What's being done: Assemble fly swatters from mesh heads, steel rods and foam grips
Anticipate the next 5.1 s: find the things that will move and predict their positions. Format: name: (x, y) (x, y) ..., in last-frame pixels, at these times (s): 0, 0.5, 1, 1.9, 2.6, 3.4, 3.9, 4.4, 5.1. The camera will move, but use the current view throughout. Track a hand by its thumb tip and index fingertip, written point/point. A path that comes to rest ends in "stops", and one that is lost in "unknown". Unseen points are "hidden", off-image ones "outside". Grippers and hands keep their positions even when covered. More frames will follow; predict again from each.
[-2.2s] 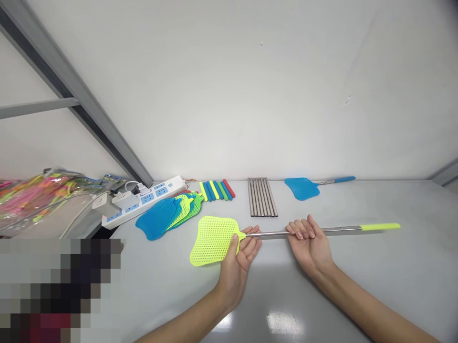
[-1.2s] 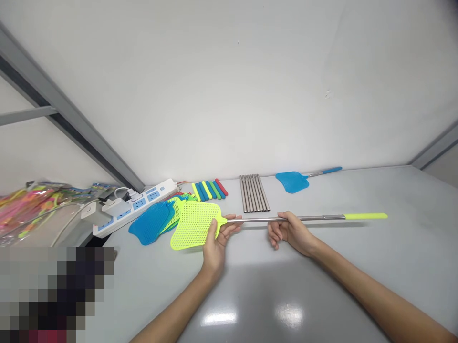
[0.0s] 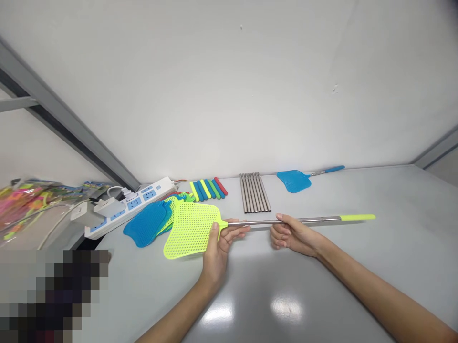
neon yellow telescopic fly swatter: (254, 223) (255, 225) (254, 225) (252, 227) (253, 229) (252, 231) (253, 232) (256, 234) (264, 239)
left hand: (220, 223)/(235, 222) (222, 225)/(238, 223) (222, 225)/(238, 223) (218, 230)/(235, 226) (221, 232)/(240, 228) (221, 234)/(242, 229) (223, 237)/(242, 230) (226, 238)/(247, 232) (237, 240)/(260, 236)
right hand: (277, 215)/(290, 235) (278, 216)/(291, 233) (278, 215)/(291, 233) (278, 214)/(289, 235) (279, 216)/(291, 236) (278, 219)/(289, 245) (276, 223)/(285, 252) (274, 225)/(282, 255) (272, 226)/(273, 265)

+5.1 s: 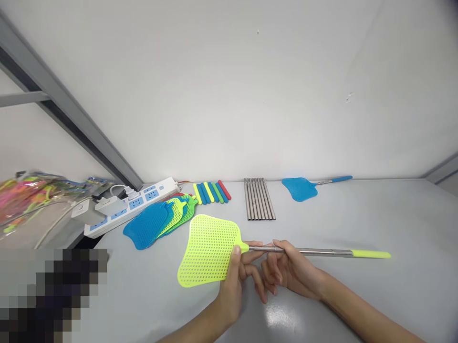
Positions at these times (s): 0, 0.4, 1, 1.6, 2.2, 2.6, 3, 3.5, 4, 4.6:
neon yellow telescopic fly swatter: (270, 250) (272, 251) (262, 233) (283, 228) (282, 229) (282, 232) (285, 230) (289, 235) (288, 234) (279, 227)
left hand: (242, 249)/(266, 246) (245, 251)/(268, 246) (219, 237)/(236, 230) (229, 237)/(226, 226) (234, 236)/(231, 223) (238, 238)/(237, 225) (243, 238)/(244, 223) (248, 240)/(250, 226) (248, 240)/(250, 226) (238, 236)/(243, 225)
right hand: (279, 235)/(280, 278) (278, 236)/(280, 281) (297, 216)/(305, 236) (321, 209)/(327, 218) (325, 212)/(333, 224) (324, 213)/(332, 226) (325, 213)/(333, 227) (316, 218)/(324, 233) (315, 216)/(322, 230) (307, 210)/(313, 218)

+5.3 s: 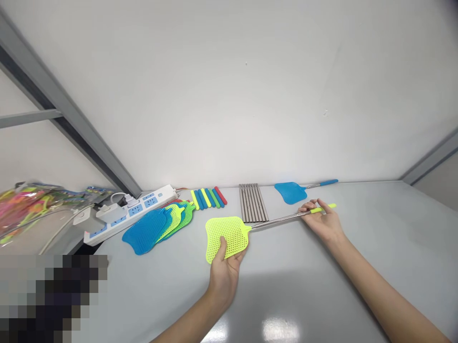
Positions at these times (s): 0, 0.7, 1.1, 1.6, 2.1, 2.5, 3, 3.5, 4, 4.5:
left hand: (227, 235)/(231, 227) (227, 236)/(227, 225) (234, 238)/(232, 224) stops
right hand: (317, 201)/(319, 203) (328, 200)/(331, 204) (331, 201)/(337, 212) (333, 204)/(338, 216) (332, 206)/(336, 218) (318, 208)/(325, 222) (318, 207)/(324, 219) (331, 205)/(324, 212) (328, 207)/(328, 210) (326, 206)/(327, 209)

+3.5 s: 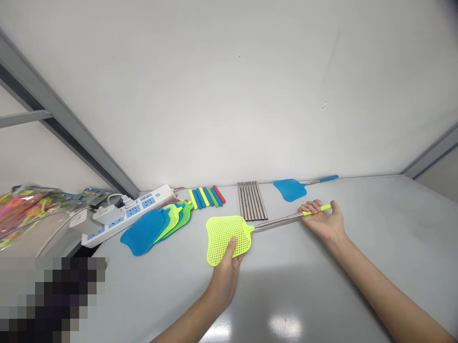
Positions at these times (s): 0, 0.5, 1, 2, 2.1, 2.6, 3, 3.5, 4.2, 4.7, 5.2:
neon yellow telescopic fly swatter: (266, 225) (263, 224) (263, 225) (265, 221) (265, 221) (265, 221) (264, 221) (264, 221) (259, 229) (255, 230) (254, 230)
left hand: (235, 238)/(230, 222) (232, 236)/(231, 223) (234, 237)/(231, 224) (237, 236)/(238, 227) (237, 236)/(238, 226) (238, 236)/(238, 226) (237, 237)/(235, 224) stops
right hand: (330, 202)/(323, 208) (326, 203)/(327, 207) (325, 203)/(326, 206) (328, 201)/(329, 205) (327, 202)/(328, 205) (327, 202)/(327, 205) (327, 203)/(327, 205) (327, 204)/(328, 206) (325, 214)/(324, 215) (313, 217)/(315, 218) (312, 216)/(313, 216)

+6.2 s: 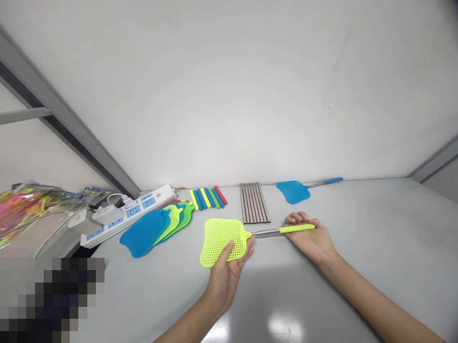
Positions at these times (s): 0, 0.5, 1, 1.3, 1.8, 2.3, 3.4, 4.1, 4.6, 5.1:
neon yellow telescopic fly swatter: (255, 233) (253, 232) (253, 232) (253, 232) (255, 231) (258, 234) (260, 231) (261, 232) (258, 229) (267, 225)
left hand: (235, 242)/(235, 229) (232, 241)/(239, 232) (232, 242)/(239, 232) (233, 241)/(240, 232) (234, 241)/(242, 232) (241, 245)/(256, 234) (240, 243)/(257, 236) (244, 243)/(258, 238) (234, 239)/(235, 225) (217, 224)/(222, 211)
right hand: (308, 222)/(309, 220) (302, 214)/(296, 213) (300, 212)/(295, 214) (295, 212)/(294, 215) (294, 213)/(290, 218) (297, 214)/(298, 232) (293, 213)/(293, 232) (288, 215)/(290, 232) (289, 215)/(290, 231) (296, 212)/(298, 222)

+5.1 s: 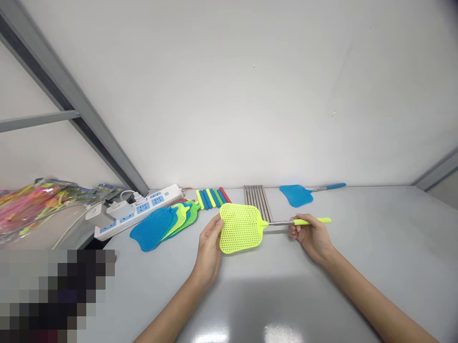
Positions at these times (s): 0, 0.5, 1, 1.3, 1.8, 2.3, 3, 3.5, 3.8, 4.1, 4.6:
neon yellow telescopic fly swatter: (271, 224) (271, 228) (271, 231) (270, 235) (271, 233) (271, 232) (268, 237) (267, 239) (269, 239) (269, 240) (271, 228)
left hand: (224, 220)/(229, 209) (225, 221)/(235, 214) (229, 220)/(234, 212) (231, 223)/(235, 216) (227, 223)/(236, 221) (230, 222)/(238, 221) (235, 228)/(242, 228) (237, 230)/(243, 231) (238, 231)/(244, 231) (238, 231)/(245, 233) (244, 233)/(254, 229)
right hand: (299, 213)/(301, 223) (298, 214)/(301, 226) (298, 215)/(301, 227) (296, 216)/(298, 228) (296, 215)/(299, 228) (298, 215)/(301, 229) (291, 220)/(295, 242) (288, 222)/(293, 247) (288, 223)/(293, 248) (287, 221)/(292, 247) (283, 224)/(281, 234)

